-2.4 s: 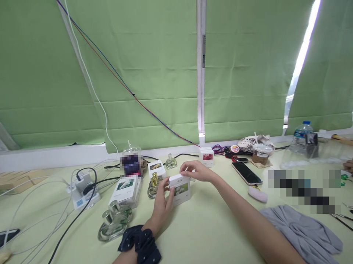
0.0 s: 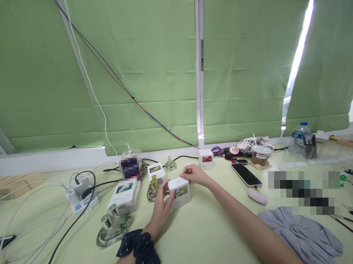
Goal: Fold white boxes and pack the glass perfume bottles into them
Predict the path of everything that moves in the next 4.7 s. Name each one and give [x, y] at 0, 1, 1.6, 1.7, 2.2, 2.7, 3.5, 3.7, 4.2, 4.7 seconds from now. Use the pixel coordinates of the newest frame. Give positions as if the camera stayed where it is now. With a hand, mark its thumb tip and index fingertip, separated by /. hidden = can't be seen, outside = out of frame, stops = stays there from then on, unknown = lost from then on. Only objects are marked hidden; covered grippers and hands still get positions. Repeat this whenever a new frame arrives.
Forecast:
white perfume box with green picture: [179, 192] [179, 193] [180, 193] [179, 193] [179, 194] [188, 209] [195, 213] [195, 212] [194, 211] [194, 210]
left hand: [172, 190]/[170, 182] [172, 191]/[168, 184] [172, 192]/[172, 183] [172, 192]/[171, 183] [171, 188]/[171, 185] [184, 203]/[183, 200] [199, 223]/[194, 202] [199, 220]/[193, 201] stops
right hand: [178, 176]/[185, 178] [177, 179]/[185, 179] [177, 179]/[184, 179] [178, 179]/[185, 179] [179, 180]/[184, 181] [192, 202]/[195, 203] [206, 214]/[210, 209] [204, 211]/[209, 208] [204, 209]/[209, 208] [206, 210]/[210, 208]

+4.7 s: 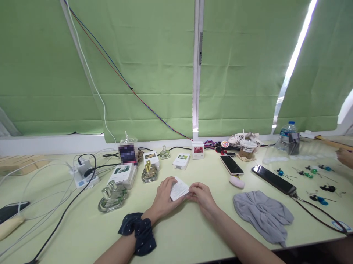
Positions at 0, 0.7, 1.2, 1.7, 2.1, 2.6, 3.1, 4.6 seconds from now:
white perfume box with green picture: [179, 189] [179, 189] [174, 185] [180, 184] [197, 164] [199, 155] stops
white perfume box with green picture: [181, 161] [181, 161] [181, 161] [181, 161] [181, 161] [181, 161] [181, 161] [177, 171]
left hand: [183, 196]/[178, 182] [181, 193]/[177, 181] [172, 177]/[176, 181] [171, 173]/[182, 175] [178, 180]/[181, 177] [182, 185]/[183, 182] [182, 185]/[183, 182] [172, 180]/[169, 173]
right hand: [189, 189]/[192, 188] [185, 186]/[191, 187] [180, 191]/[178, 177] [186, 189]/[184, 175] [201, 168]/[200, 155] [202, 160]/[202, 149] [202, 158]/[202, 148] [177, 182]/[186, 161]

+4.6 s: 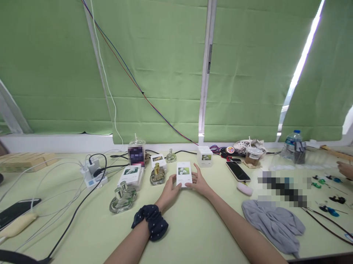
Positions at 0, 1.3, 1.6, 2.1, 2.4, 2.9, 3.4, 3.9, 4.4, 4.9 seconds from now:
white perfume box with green picture: [184, 175] [183, 181] [183, 180] [180, 180] [181, 178] [182, 179] [181, 179] [179, 182] [180, 184] [185, 183]
clear glass perfume bottle with silver cap: [171, 156] [171, 156] [171, 156] [171, 156] [171, 156] [171, 156] [171, 156] [170, 157] [172, 157] [185, 156]
left hand: [181, 183]/[178, 175] [176, 177]/[175, 177] [181, 183]/[178, 172] [178, 179]/[175, 172] [178, 179]/[174, 171] [178, 182]/[173, 176] [176, 181]/[172, 175] [172, 178]/[169, 175] [174, 179]/[171, 176] [178, 181]/[175, 176]
right hand: [186, 185]/[194, 164] [183, 191]/[184, 173] [184, 191]/[184, 172] [188, 178]/[182, 168] [188, 176]/[188, 166] [197, 167]/[186, 172] [176, 163]/[181, 153] [170, 160]/[171, 149] [172, 160]/[172, 151] [187, 158]/[194, 146]

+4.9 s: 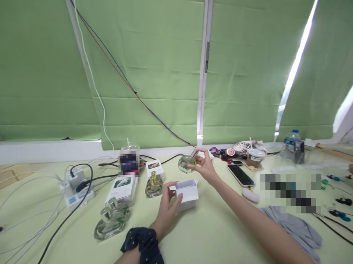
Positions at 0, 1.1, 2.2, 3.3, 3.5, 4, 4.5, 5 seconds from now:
clear glass perfume bottle with silver cap: [188, 163] [191, 185] [190, 186] hidden hidden hidden hidden hidden
right hand: [189, 166]/[196, 151] [192, 188]/[189, 174] [197, 177]/[196, 175] [200, 176]/[200, 173] [194, 191]/[194, 178] [195, 179]/[193, 180] stops

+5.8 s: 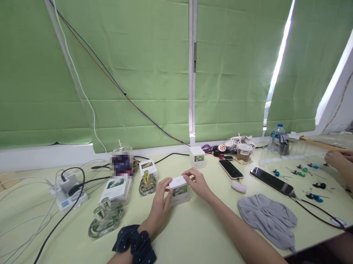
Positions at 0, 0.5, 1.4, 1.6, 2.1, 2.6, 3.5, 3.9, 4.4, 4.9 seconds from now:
white perfume box with green picture: [179, 190] [179, 190] [179, 191] [178, 191] [179, 192] [179, 192] [189, 196] [187, 196] [183, 198] [180, 198]
left hand: [171, 190]/[172, 181] [171, 190]/[173, 181] [171, 191]/[173, 182] [172, 191]/[173, 182] [172, 193]/[174, 185] [173, 194]/[174, 186] [185, 209]/[190, 197] [187, 212]/[188, 191] [187, 210]/[181, 184] [183, 206]/[182, 189]
right hand: [184, 176]/[182, 177] [185, 176]/[182, 177] [184, 176]/[183, 179] [184, 176]/[184, 180] [184, 176]/[183, 180] [183, 178]/[182, 180] [190, 182]/[191, 180] [189, 182]/[192, 180] [185, 183]/[187, 181] [179, 183]/[181, 183]

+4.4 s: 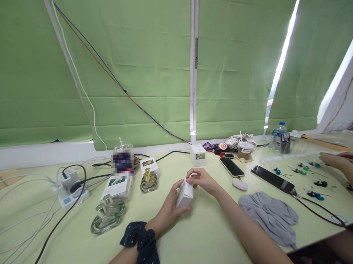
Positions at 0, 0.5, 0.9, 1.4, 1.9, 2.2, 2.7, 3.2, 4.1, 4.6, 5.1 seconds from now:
white perfume box with green picture: [185, 195] [182, 195] [179, 185] [198, 168] [199, 160] [198, 157] stops
glass perfume bottle with gold cap: [149, 181] [149, 181] [149, 181] [149, 181] [149, 181] [149, 180] [148, 181] [149, 181] [151, 180] [175, 173] [178, 172]
flat white boxes with yellow picture: [148, 165] [148, 165] [148, 165] [148, 165] [148, 165] [148, 165] [148, 165] [148, 168] [148, 167] [172, 161] [177, 160]
left hand: [188, 207]/[183, 181] [185, 204]/[183, 186] [176, 190]/[175, 178] [168, 186]/[165, 177] [154, 183]/[147, 175] [151, 186]/[142, 175] [151, 186]/[140, 176] [149, 187]/[140, 172] [151, 186]/[144, 172] [174, 179]/[168, 165] [177, 179]/[170, 164]
right hand: [187, 180]/[188, 179] [181, 180]/[182, 180] [182, 190]/[181, 173] [201, 171]/[200, 159] [204, 164]/[204, 153] [202, 161]/[202, 151] [201, 163]/[204, 150] [186, 170]/[188, 159] [149, 194]/[155, 167] [173, 185]/[176, 163] [177, 183]/[179, 163]

